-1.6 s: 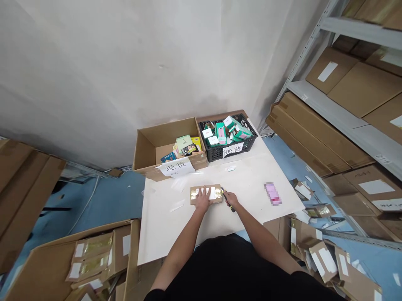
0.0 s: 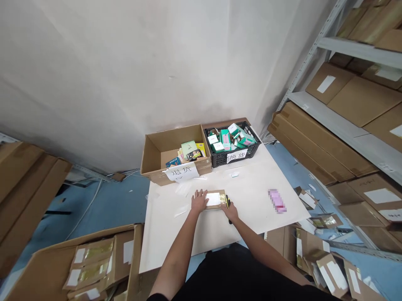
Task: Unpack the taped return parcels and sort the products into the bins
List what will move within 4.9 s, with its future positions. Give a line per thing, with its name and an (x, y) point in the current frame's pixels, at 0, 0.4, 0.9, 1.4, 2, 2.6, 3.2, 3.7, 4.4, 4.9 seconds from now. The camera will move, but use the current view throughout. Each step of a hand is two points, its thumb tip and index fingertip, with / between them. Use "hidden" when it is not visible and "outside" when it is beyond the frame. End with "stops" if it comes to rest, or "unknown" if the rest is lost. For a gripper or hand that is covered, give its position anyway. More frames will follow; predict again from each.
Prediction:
small taped cardboard parcel: (213, 200) (210, 197) (209, 197) (206, 204) (205, 204) (214, 205) (198, 208) stops
black and yellow utility knife: (228, 207) (215, 180) (225, 195) (227, 193) (227, 204) (226, 205) (216, 209) (209, 209) (191, 197) (205, 203)
left hand: (208, 199)/(206, 191) (204, 212)/(205, 203) (210, 211)/(210, 193) (211, 208)/(208, 197) (210, 207)/(207, 196) (211, 206)/(208, 200) (191, 213)/(187, 207) unknown
right hand: (222, 204)/(227, 206) (211, 185)/(217, 182) (218, 202)/(225, 198) (224, 191)/(225, 197) (223, 201)/(229, 210) (221, 196)/(224, 201) (214, 198)/(214, 206) (206, 198)/(205, 203) (190, 198)/(193, 200) unknown

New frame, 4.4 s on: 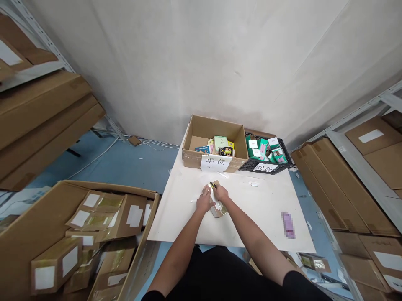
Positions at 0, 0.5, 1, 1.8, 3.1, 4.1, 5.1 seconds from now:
small taped cardboard parcel: (215, 201) (216, 198) (219, 197) (233, 202) (239, 202) (232, 197) (233, 198)
black and yellow utility knife: (214, 186) (226, 198) (239, 210) (255, 213) (249, 187) (253, 202) (259, 223)
left hand: (215, 203)/(211, 188) (214, 203)/(210, 187) (216, 203)/(210, 185) (236, 209)/(235, 199) (231, 211)/(233, 204) (234, 204)/(233, 195) (230, 198)/(228, 188)

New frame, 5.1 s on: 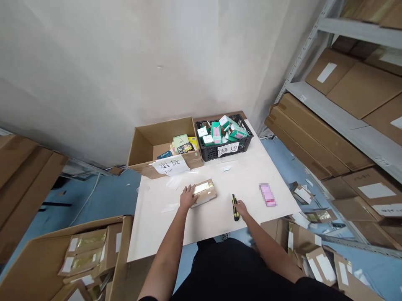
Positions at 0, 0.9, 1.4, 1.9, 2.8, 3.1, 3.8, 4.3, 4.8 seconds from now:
black and yellow utility knife: (236, 207) (240, 193) stops
left hand: (198, 194)/(195, 185) (197, 198)/(197, 204) (194, 201)/(195, 206) (194, 201)/(195, 205) (206, 209)/(206, 211) (211, 222)/(208, 209) (207, 213)/(208, 212) (203, 215)/(205, 215) (203, 214)/(205, 213)
right hand: (233, 201)/(235, 203) (207, 190)/(211, 178) (205, 196)/(209, 182) (211, 194)/(208, 183) (212, 192)/(207, 187) (209, 188)/(202, 176) (206, 190)/(202, 182) (203, 192)/(201, 183) (201, 193)/(203, 197)

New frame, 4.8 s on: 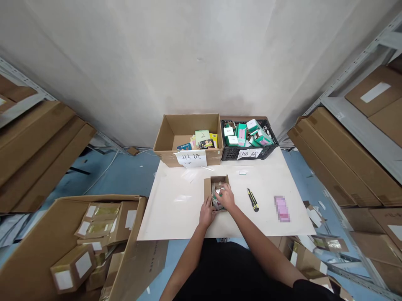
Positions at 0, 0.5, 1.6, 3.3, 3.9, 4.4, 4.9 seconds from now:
small taped cardboard parcel: (217, 193) (217, 196) hidden (186, 194) (175, 196) (172, 198) (172, 198)
green and pink product box: (218, 196) (218, 197) (201, 199) (190, 191) (208, 197) (213, 197) (214, 193)
right hand: (216, 191)/(217, 195) (213, 199)/(216, 185) (201, 198)/(206, 192) (200, 188)/(200, 180) (211, 193)/(213, 185) (220, 192)/(219, 189) (213, 197)/(215, 193)

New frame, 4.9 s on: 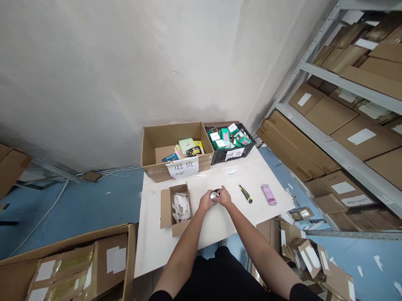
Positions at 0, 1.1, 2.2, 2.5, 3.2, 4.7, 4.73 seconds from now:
green and pink product box: (215, 196) (242, 227) stops
pale green cylindrical tumbler: (214, 195) (228, 180) (239, 168) (238, 170) (237, 171) (231, 176) (231, 178)
left hand: (216, 203)/(214, 192) (224, 192)/(209, 173) (247, 162)/(221, 141) (245, 162)/(217, 142) (245, 165)/(217, 145) (237, 170)/(215, 156) (237, 171)/(215, 157)
right hand: (214, 200)/(215, 196) (227, 170)/(236, 168) (240, 184)/(240, 154) (243, 186)/(242, 154) (237, 185)/(237, 157) (234, 187)/(235, 163) (235, 184)/(236, 162)

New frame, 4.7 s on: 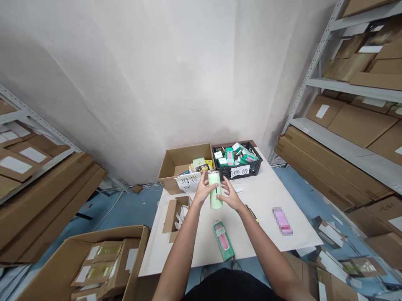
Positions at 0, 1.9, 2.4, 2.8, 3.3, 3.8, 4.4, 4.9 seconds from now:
green and pink product box: (224, 241) (204, 209) (202, 209) (200, 212) (202, 211) (202, 210) (220, 167) (244, 136)
pale green cylindrical tumbler: (215, 190) (213, 203) (207, 206) (211, 212) (213, 213) (212, 210) (224, 167) hidden
left hand: (217, 183)/(205, 171) (215, 216)/(209, 208) (214, 218)/(210, 207) (213, 220)/(210, 210) (214, 222)/(210, 209) (212, 218)/(210, 212) (222, 174)/(220, 169) (240, 143)/(235, 140)
right hand: (217, 196)/(223, 176) (217, 199)/(218, 194) (212, 203)/(213, 196) (211, 211)/(212, 205) (213, 217)/(218, 209) (211, 218)/(214, 214) (227, 175)/(228, 170) (243, 146)/(243, 140)

